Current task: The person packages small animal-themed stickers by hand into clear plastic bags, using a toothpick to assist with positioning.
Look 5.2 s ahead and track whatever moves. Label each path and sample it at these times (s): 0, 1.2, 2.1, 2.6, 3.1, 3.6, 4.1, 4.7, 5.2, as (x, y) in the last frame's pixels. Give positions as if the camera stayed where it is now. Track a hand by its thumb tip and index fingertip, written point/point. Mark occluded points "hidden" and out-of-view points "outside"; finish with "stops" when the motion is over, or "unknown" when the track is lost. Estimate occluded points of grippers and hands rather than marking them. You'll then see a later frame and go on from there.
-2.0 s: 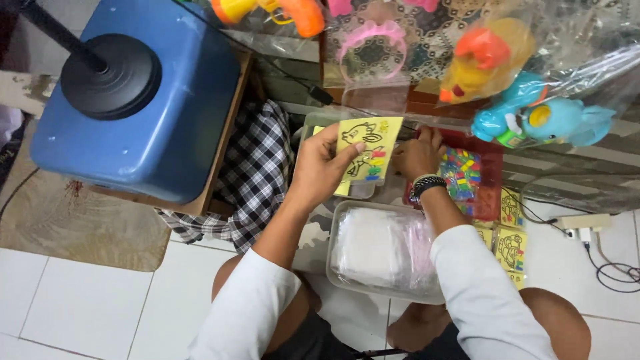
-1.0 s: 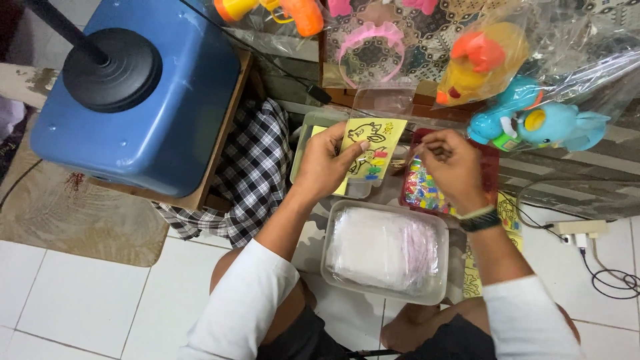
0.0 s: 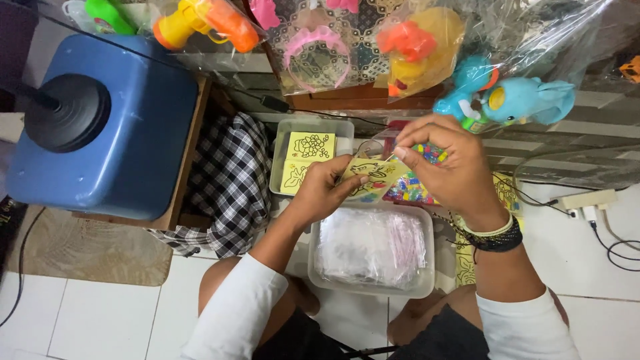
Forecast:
yellow deer sticker in clear bag: (372, 180) (367, 179) (361, 185) (370, 183) (356, 168) (358, 171) (361, 170) (371, 172) (535, 210)
left hand: (364, 181)/(362, 177) (360, 160)/(365, 153) (342, 152)/(341, 135) (362, 171)/(368, 149) (345, 157)/(349, 138) (349, 160)/(353, 140) (345, 160)/(347, 154) (351, 158)/(350, 154) (336, 186)/(339, 179)
right hand: (396, 149)/(398, 150) (386, 160)/(390, 157) (389, 153)/(392, 174) (400, 143)/(392, 152) (382, 164)/(388, 136) (381, 164)/(383, 147) (380, 164)/(383, 158) (393, 164)/(398, 143) (565, 209)/(577, 202)

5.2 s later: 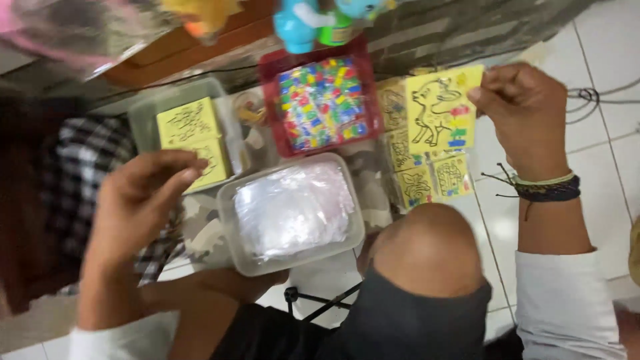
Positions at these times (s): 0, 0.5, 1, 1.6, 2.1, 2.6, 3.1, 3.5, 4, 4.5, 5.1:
yellow deer sticker in clear bag: (442, 110) (434, 168) (411, 182) (408, 192) stops
small clear plastic bag: hidden hidden hidden hidden hidden (278, 192) (267, 193) (273, 186) (266, 192) (261, 187) (267, 185)
left hand: (192, 177)/(195, 165) (161, 193)/(163, 182) (186, 197)/(184, 176) (248, 213)/(247, 198) (266, 204)/(267, 188) (255, 210)/(259, 206) (243, 222)/(243, 219) (252, 205)/(253, 202) (256, 225)/(253, 223) (266, 200)/(277, 190) (272, 205)/(271, 200)
right hand: (475, 95)/(484, 82) (443, 160)/(445, 155) (424, 173)/(422, 171) (443, 145)/(441, 148) (281, 146)/(279, 131) (306, 200)/(301, 183) (294, 159)/(288, 158) (287, 163)/(283, 141) (278, 177)/(279, 155) (280, 193)/(274, 142) (281, 205)/(266, 166)

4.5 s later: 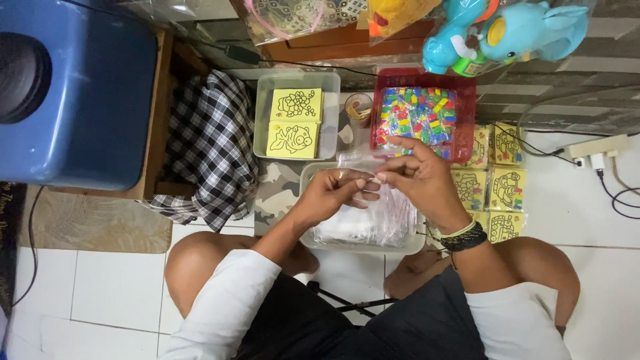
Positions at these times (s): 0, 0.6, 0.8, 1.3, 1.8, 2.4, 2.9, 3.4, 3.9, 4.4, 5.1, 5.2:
small clear plastic bag: (364, 170) (366, 171) (366, 175) (366, 183) (232, 85) (214, 75) (251, 80) (353, 127) (362, 141) (353, 152) (354, 161) (356, 161)
yellow grape picture sticker: (296, 104) (296, 104) (296, 104) (296, 104) (296, 104) (316, 121) (339, 140) (425, 80) (399, 101) (377, 127) (368, 151) (364, 157)
left hand: (362, 183)/(372, 179) (362, 190)/(362, 185) (360, 187)/(358, 184) (355, 193)/(360, 187) (235, 113)/(233, 102) (210, 106)/(209, 98) (252, 104)/(256, 97) (346, 148)/(353, 144) (357, 152)/(366, 145) (352, 156)/(357, 148) (353, 169)/(354, 168) (353, 169)/(350, 171)
right hand: (381, 179)/(391, 137) (373, 191)/(373, 155) (373, 195)/(372, 175) (378, 180)/(381, 173) (308, 131)/(302, 120) (301, 101)/(308, 98) (347, 140)/(350, 127) (447, 95)/(469, 60) (428, 105)/(439, 70) (405, 115)/(404, 97) (393, 125)/(390, 120) (388, 130)/(382, 130)

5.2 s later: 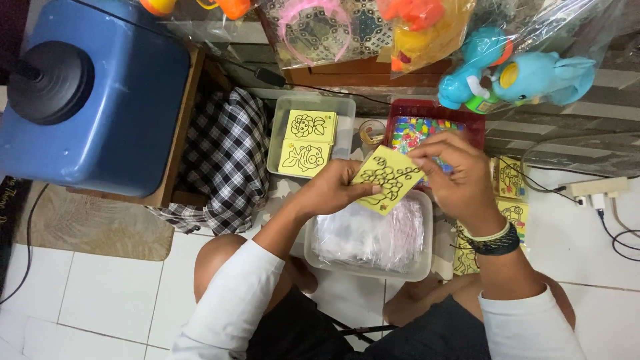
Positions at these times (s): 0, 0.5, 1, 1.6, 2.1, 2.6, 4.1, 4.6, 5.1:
small clear plastic bag: (379, 184) (367, 186) (371, 164) (350, 143) (365, 162) (376, 170) (331, 124) (316, 116) (307, 113)
yellow grape picture sticker: (386, 180) (362, 196) (367, 171) (345, 156) (362, 169) (374, 174) (328, 132) (309, 127) (298, 125)
strip of multicolored packets: hidden hidden hidden hidden (433, 131) (400, 153) (336, 136) (317, 134) (309, 130)
left hand: (376, 191)/(373, 193) (377, 187)/(380, 167) (356, 178)/(360, 166) (337, 160)/(338, 148) (354, 173)/(343, 170) (359, 180)/(356, 172) (324, 141)/(321, 128) (305, 137)/(304, 117) (295, 134)/(291, 129)
right hand: (414, 158)/(408, 157) (392, 185)/(398, 175) (422, 145)/(425, 142) (429, 158)/(425, 154) (449, 136)/(448, 123) (410, 155)/(406, 154) (413, 131)/(410, 119) (378, 129)/(384, 123) (380, 125)/(379, 122)

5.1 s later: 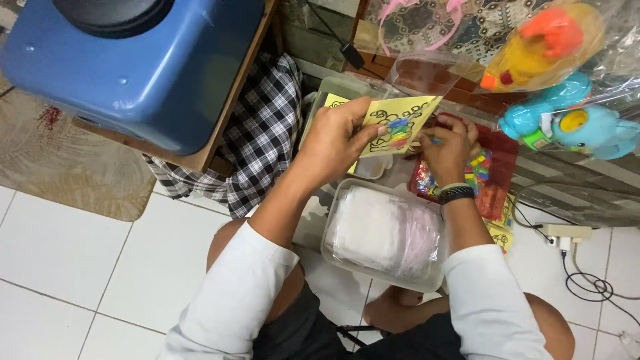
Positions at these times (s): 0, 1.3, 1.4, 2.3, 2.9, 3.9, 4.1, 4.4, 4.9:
small clear plastic bag: (402, 114) (440, 177) (437, 178) (443, 181) (444, 186) (438, 162) (441, 163) (440, 161) (433, 159)
yellow grape picture sticker: (397, 126) (436, 182) (433, 183) (438, 185) (440, 195) (433, 166) stops
strip of multicolored packets: (398, 133) (438, 186) (436, 187) (442, 190) hidden hidden hidden hidden hidden
wooden toothpick: (418, 143) (465, 171) (459, 173) hidden hidden hidden hidden hidden hidden
left hand: (379, 133)/(378, 126) (421, 186)/(413, 182) (423, 188)/(420, 182) (420, 185)/(420, 180) (435, 181)/(437, 177) (421, 157)/(419, 159) (424, 156)/(420, 161) (423, 155)/(419, 162) (413, 153)/(412, 135)
right hand: (422, 136)/(422, 133) (473, 168)/(477, 163) (464, 173)/(467, 170) (478, 189)/(480, 183) (471, 193)/(475, 187) (460, 164)/(452, 167) (465, 161)/(454, 169) (463, 159)/(456, 169) (457, 162)/(457, 168)

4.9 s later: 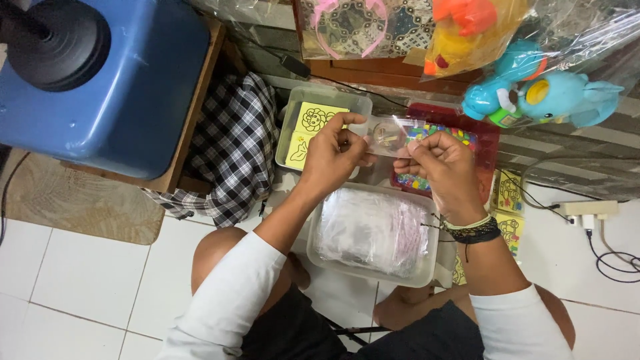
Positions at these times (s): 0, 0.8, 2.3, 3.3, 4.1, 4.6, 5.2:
small clear plastic bag: (388, 145) (386, 154) (572, 170) (476, 179) (492, 176) (492, 176) hidden
yellow grape picture sticker: (387, 156) (384, 158) (578, 171) (477, 179) (492, 179) stops
strip of multicolored packets: hidden hidden (551, 195) (469, 190) (484, 192) hidden hidden
left hand: (364, 142)/(363, 124) (364, 151)/(374, 142) (335, 155)/(338, 143) (297, 179)/(297, 157) (354, 212)/(360, 198) (350, 218)/(357, 204) (353, 224)/(354, 214)
right hand: (413, 144)/(415, 151) (418, 141)/(423, 133) (590, 172)/(608, 157) (483, 175)/(484, 172) (521, 179)/(518, 175) (442, 177)/(440, 169) (422, 186)/(422, 176)

